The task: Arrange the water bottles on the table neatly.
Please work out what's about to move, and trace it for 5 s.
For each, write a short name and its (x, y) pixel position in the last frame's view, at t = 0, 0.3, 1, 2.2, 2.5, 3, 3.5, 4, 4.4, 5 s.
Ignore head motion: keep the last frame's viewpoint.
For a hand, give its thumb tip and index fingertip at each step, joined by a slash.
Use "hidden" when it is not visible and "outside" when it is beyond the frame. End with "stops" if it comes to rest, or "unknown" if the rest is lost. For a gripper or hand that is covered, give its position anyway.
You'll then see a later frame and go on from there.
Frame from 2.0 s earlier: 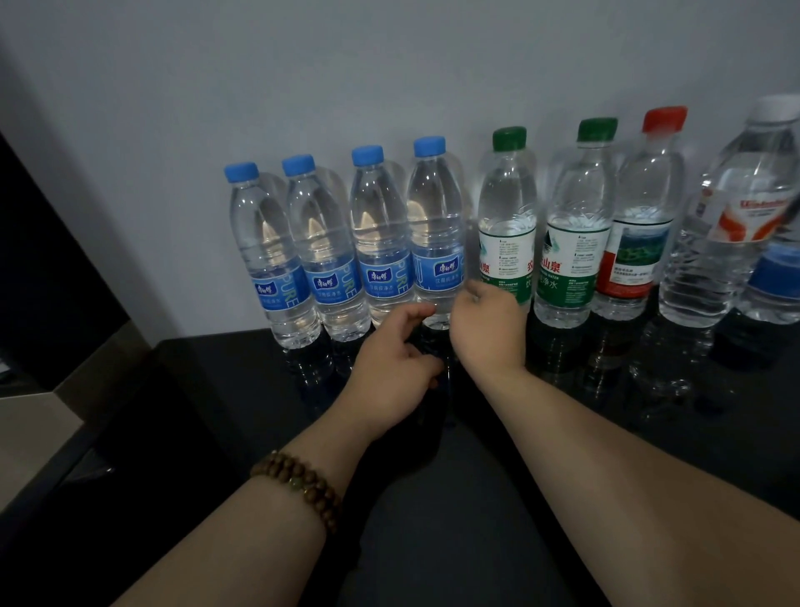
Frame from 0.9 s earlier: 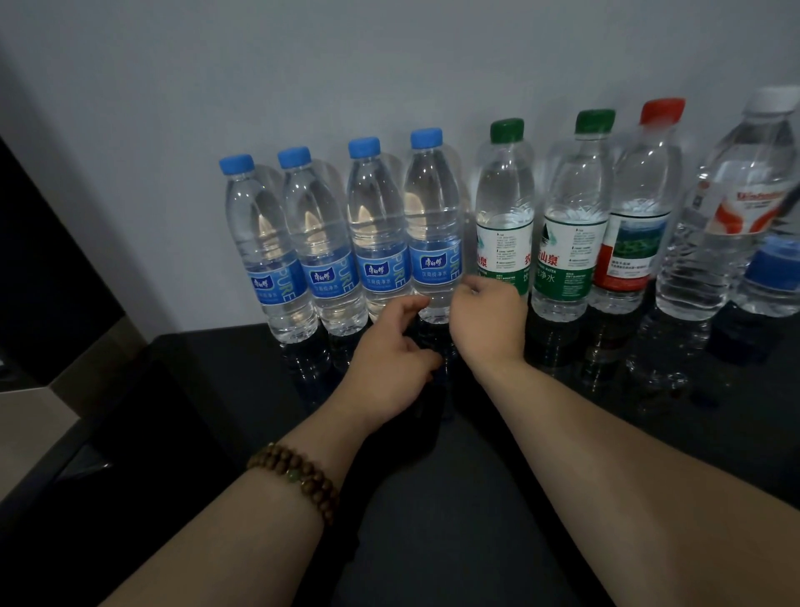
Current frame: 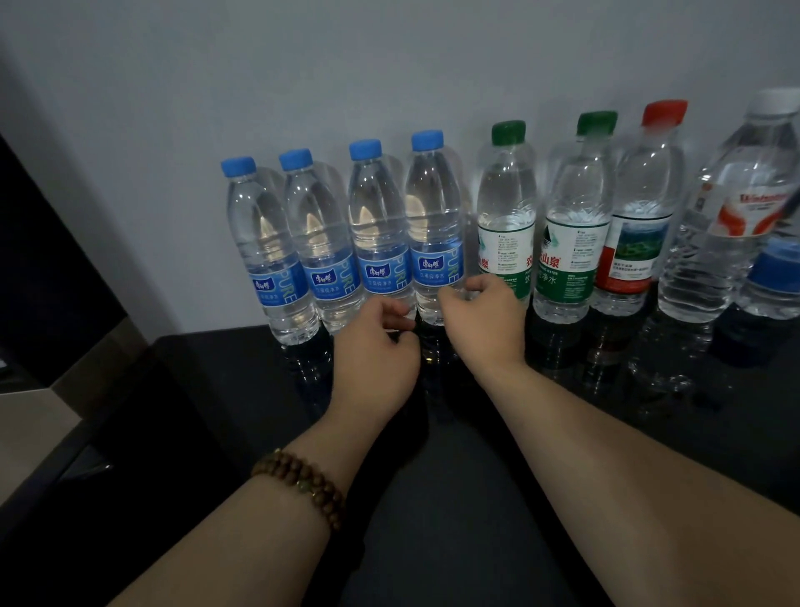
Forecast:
left hand: (403, 336)/(409, 311) (385, 329)/(376, 305) (354, 308)/(346, 309) (334, 307)/(331, 317) (314, 308)/(283, 304) (292, 303)/(264, 302) (296, 298)/(258, 304) (321, 301)/(293, 295) (438, 350)/(424, 331) (512, 345)/(521, 319)
right hand: (446, 285)/(460, 283) (431, 283)/(463, 281) (418, 289)/(446, 315) (397, 306)/(395, 315) (428, 298)/(430, 321) (393, 308)/(394, 325) (393, 314)/(390, 314) (470, 280)/(472, 312) (485, 295)/(490, 302) (545, 288)/(535, 309)

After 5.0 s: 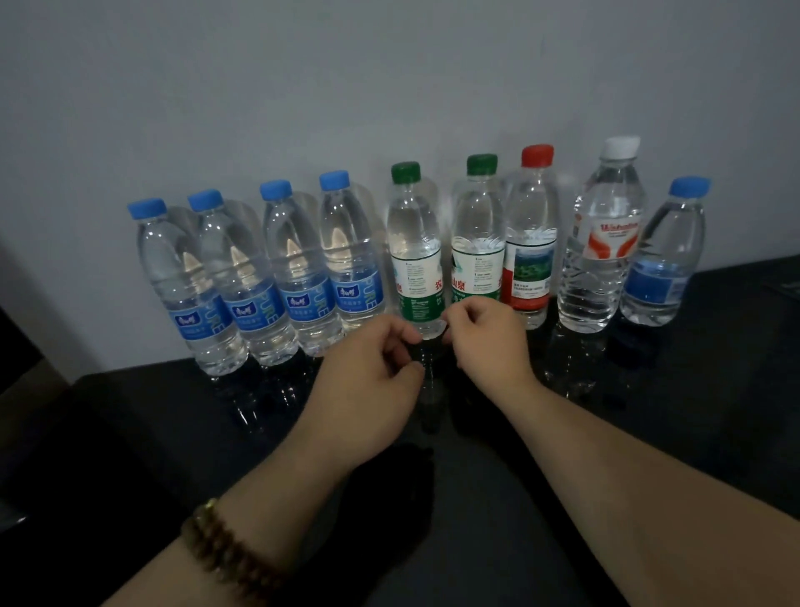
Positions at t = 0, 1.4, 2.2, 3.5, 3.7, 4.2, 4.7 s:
left hand: (414, 366)/(418, 343) (415, 364)/(415, 313) (416, 365)/(414, 318) (412, 357)/(408, 320) (412, 357)/(409, 320) (410, 350)/(403, 318) (415, 350)/(418, 330)
right hand: (453, 309)/(446, 329) (437, 330)/(429, 295) (438, 328)/(427, 301) (435, 332)/(423, 301) (436, 332)/(423, 301) (437, 333)/(424, 302) (507, 311)/(488, 310)

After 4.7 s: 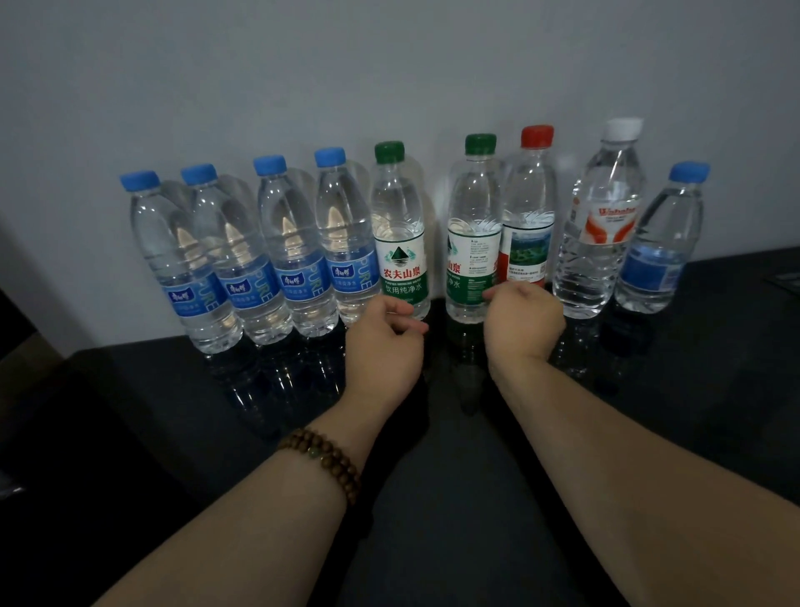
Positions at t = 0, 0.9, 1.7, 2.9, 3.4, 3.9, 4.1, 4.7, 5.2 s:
green-capped water bottle: (474, 230) (474, 230) (471, 226) (459, 224) stops
left hand: (409, 332)/(412, 312) (443, 345)/(437, 321) (462, 326)/(452, 276) (457, 332)/(448, 275) (450, 321)/(445, 278) (447, 327)/(444, 286) (447, 324)/(446, 289) (449, 325)/(450, 306) (471, 326)/(482, 307)
right hand: (502, 295)/(483, 293) (516, 296)/(514, 324) (501, 305)/(478, 294) (489, 315)/(472, 276) (492, 314)/(484, 282) (485, 318)/(469, 284) (484, 317)/(468, 284) (516, 299)/(508, 314) (549, 309)/(539, 309)

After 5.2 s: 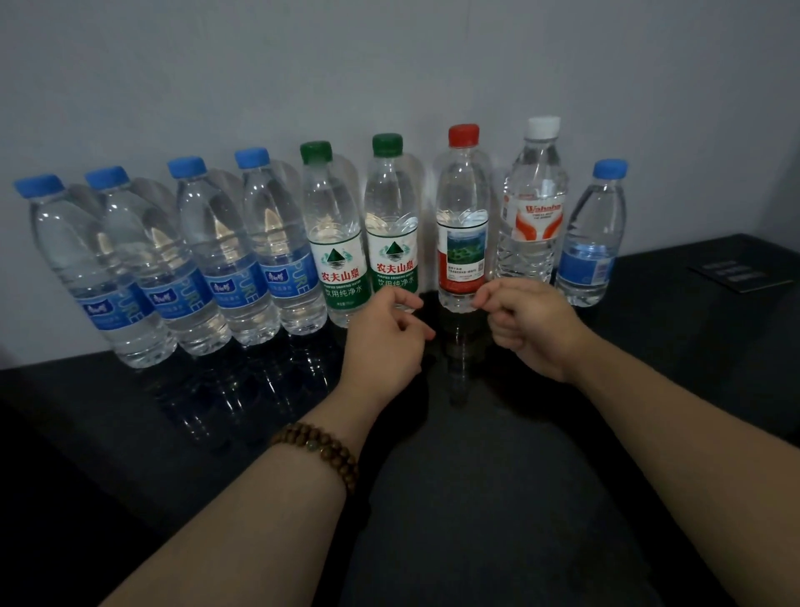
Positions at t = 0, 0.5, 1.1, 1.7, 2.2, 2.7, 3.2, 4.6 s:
left hand: (410, 327)/(419, 308) (433, 330)/(447, 303) (451, 297)/(454, 279) (449, 298)/(451, 275) (466, 299)/(450, 272) (455, 294)/(447, 282) (462, 306)/(452, 285) (460, 319)/(451, 292)
right hand: (487, 307)/(476, 308) (494, 282)/(477, 290) (483, 293)/(473, 297) (477, 302)/(456, 278) (475, 305)/(463, 264) (478, 302)/(456, 284) (469, 309)/(454, 276) (467, 310)/(459, 262)

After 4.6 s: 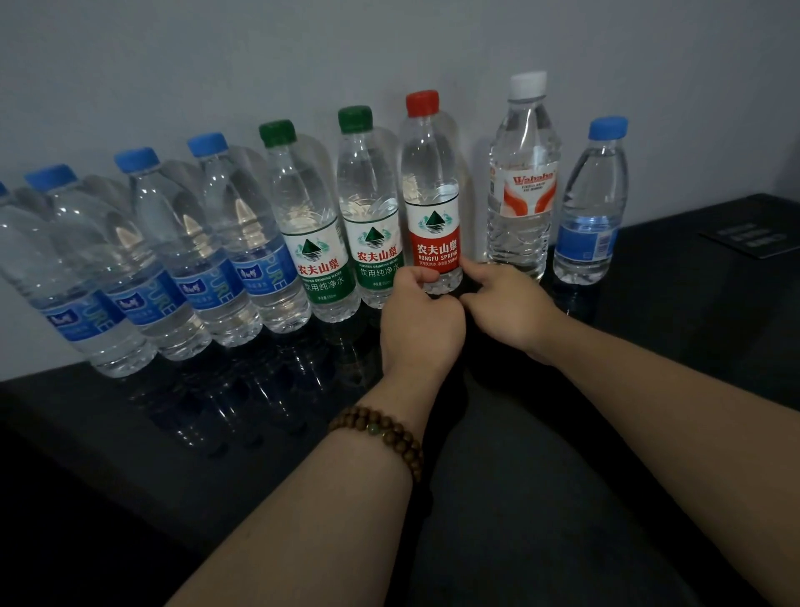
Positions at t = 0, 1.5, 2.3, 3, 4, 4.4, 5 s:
white-capped Wahaha water bottle: (522, 180) (522, 180) (512, 190) (500, 190) (485, 187) (481, 185) (478, 182)
left hand: (450, 306)/(439, 277) (479, 286)/(480, 256) (492, 289)/(488, 254) (491, 292)/(480, 256) (482, 295)/(485, 249) (478, 293)/(473, 256) (483, 297)/(476, 258)
right hand: (457, 296)/(448, 245) (558, 239)/(557, 226) (555, 242)/(527, 257) (540, 241)/(524, 256) (494, 249)/(510, 238) (497, 246)/(498, 234) (496, 264)/(476, 241)

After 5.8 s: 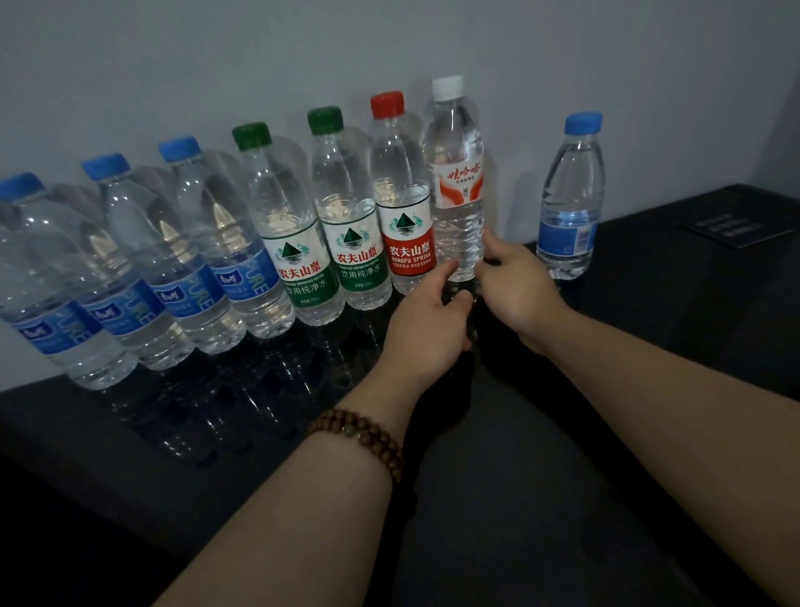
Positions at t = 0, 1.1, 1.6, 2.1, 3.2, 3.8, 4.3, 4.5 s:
small blue-capped water bottle: (571, 196) (558, 206) (529, 224) (492, 236) (485, 233) (493, 230) (531, 204) (517, 200)
left hand: (466, 292)/(457, 253) (464, 289)/(472, 261) (500, 305)/(500, 263) (500, 294)/(468, 258) (465, 281)/(457, 269) (458, 299)/(460, 270) (449, 299)/(446, 269) (447, 302)/(444, 270)
right hand: (474, 260)/(468, 224) (624, 196)/(605, 220) (597, 187)/(543, 233) (568, 205)/(514, 242) (536, 217)/(501, 238) (466, 242)/(507, 206) (506, 245)/(554, 206) (504, 253)/(545, 205)

